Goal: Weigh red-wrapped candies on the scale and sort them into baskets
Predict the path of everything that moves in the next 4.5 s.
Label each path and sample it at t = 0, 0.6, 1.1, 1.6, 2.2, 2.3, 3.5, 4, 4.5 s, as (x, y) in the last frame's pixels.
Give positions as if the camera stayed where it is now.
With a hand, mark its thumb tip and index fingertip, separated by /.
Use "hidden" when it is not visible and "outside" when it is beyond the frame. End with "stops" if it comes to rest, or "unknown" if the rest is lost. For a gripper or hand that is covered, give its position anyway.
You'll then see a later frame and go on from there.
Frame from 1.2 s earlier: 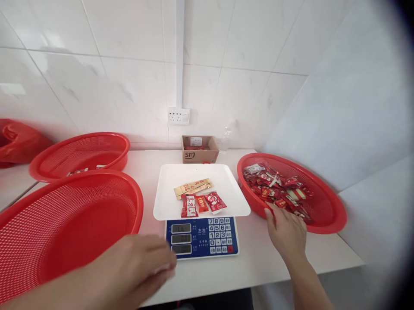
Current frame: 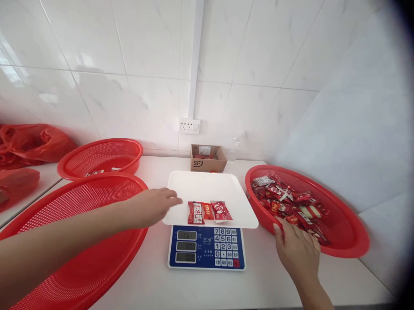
red candy packet with white label: (196, 213) (168, 203) (132, 238) stops
small orange-red candy: (208, 211) (208, 211) (208, 211) (192, 206) hidden hidden (144, 178) stops
large red mesh basket: (74, 241) (74, 241) (74, 241) (74, 241) (74, 241) (74, 241) (70, 245) (86, 229) (97, 217)
left hand: (164, 207)/(181, 204) (160, 208)/(167, 204) (180, 213)/(188, 212) (189, 205)/(194, 205) (168, 215)/(172, 207) (196, 215)/(208, 209) (132, 272)/(151, 244) unknown

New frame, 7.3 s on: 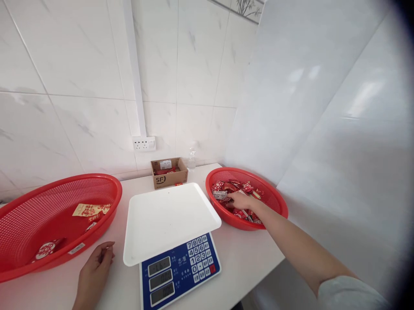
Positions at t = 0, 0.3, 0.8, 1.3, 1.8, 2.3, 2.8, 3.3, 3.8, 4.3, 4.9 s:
red candy packet with cartoon figure: hidden hidden (179, 194) (156, 223) stops
dark red packet with white patch: hidden hidden (189, 188) (182, 200) (179, 205) (184, 215) (173, 249) (190, 226) (182, 229) stops
maroon snack packet: hidden hidden (189, 203) (191, 216) (191, 218) (198, 240) (180, 284) outside outside (169, 302) (170, 293)
left hand: (113, 247)/(113, 245) (113, 248)/(113, 245) (113, 248)/(114, 246) (113, 248)/(115, 246) (112, 249)/(115, 246) (92, 257)/(94, 251) (182, 281)/(188, 273) (138, 305)/(146, 298) (158, 304)/outside (174, 290)/outside (179, 279)/outside
right hand: (227, 207)/(223, 202) (227, 186)/(225, 188) (181, 195)/(183, 195) (177, 204)/(180, 203) (177, 206)/(179, 206) (186, 211)/(187, 216) (182, 249)/(175, 246) (192, 227)/(191, 220) (166, 309)/outside (174, 302)/outside (176, 291)/outside

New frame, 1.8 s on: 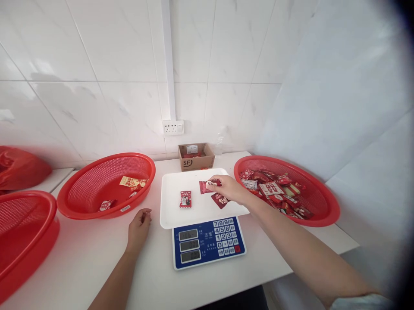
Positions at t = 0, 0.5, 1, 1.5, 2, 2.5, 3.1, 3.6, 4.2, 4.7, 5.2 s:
dark red packet with white patch: (208, 186) (215, 195) (204, 222) (219, 206) (212, 207) stops
maroon snack packet: (220, 200) (227, 219) (208, 252) (174, 271) (189, 268) (197, 263) (197, 257) (199, 254) (199, 252) (209, 261) (212, 263)
left hand: (150, 214)/(151, 212) (137, 215)/(138, 212) (213, 249)/(217, 245) (175, 257)/(180, 255) (192, 261)/(198, 270) (207, 253)/(211, 279) (211, 247)/(207, 270) (201, 239)/(204, 265) (206, 248)/(209, 271) (221, 266)/(220, 283) (211, 256)/(209, 284)
right hand: (206, 187)/(207, 187) (217, 191)/(217, 197) (213, 223)/(205, 220) (222, 207)/(219, 201) (200, 267)/(198, 282) (210, 262)/(205, 295) (210, 255)/(209, 286) (209, 251)/(206, 277) (209, 242)/(209, 272) (207, 243)/(215, 263) (211, 249)/(215, 267)

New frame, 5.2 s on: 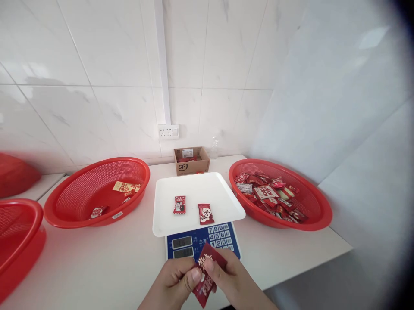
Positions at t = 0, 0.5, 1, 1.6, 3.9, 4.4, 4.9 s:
maroon snack packet: (206, 272) (201, 265) (191, 255) (193, 219) (193, 215) stops
left hand: (203, 266)/(201, 296) (197, 259)/(200, 285) (181, 247)/(179, 276) (176, 256)/(175, 274) unknown
right hand: (202, 258)/(207, 277) (199, 254)/(202, 277) (200, 253)/(202, 269) (200, 208)/(201, 205) (238, 188)/(243, 197) (244, 195)/(243, 190) (240, 187)/(242, 177)

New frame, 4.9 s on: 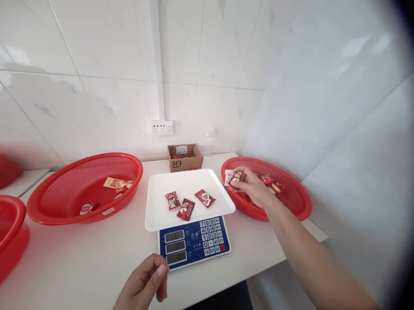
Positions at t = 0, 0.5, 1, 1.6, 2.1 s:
maroon snack packet: (237, 177) (192, 251) (206, 195) (189, 194) (189, 194)
small white sachet: (228, 177) (170, 262) (170, 279) (167, 287) (166, 287)
left hand: (169, 260)/(171, 272) (172, 251)/(175, 262) (173, 261)/(174, 263) (172, 270)/(174, 272) (171, 270)/(172, 271)
right hand: (231, 182)/(233, 173) (188, 263)/(182, 238) (203, 204)/(198, 186) (204, 205)/(201, 194) (197, 208)/(195, 199)

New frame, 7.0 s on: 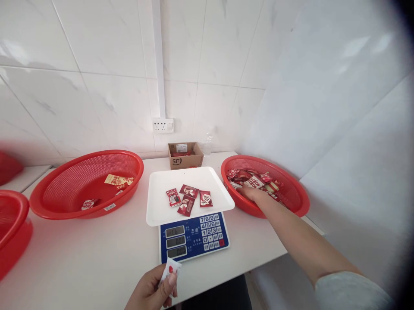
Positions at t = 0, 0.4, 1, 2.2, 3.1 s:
small white sachet: (171, 272) (166, 273) (164, 276) (182, 290) (200, 229)
orange-red candy with yellow lettering: hidden (243, 176) (191, 198) stops
left hand: (177, 270)/(175, 294) (173, 272)/(170, 298) (172, 274)/(167, 300) (194, 298)/outside (177, 267)/(169, 299)
right hand: (236, 187)/(239, 192) (243, 176)/(242, 172) (202, 200)/(197, 194) (183, 282)/outside (206, 229)/(202, 235)

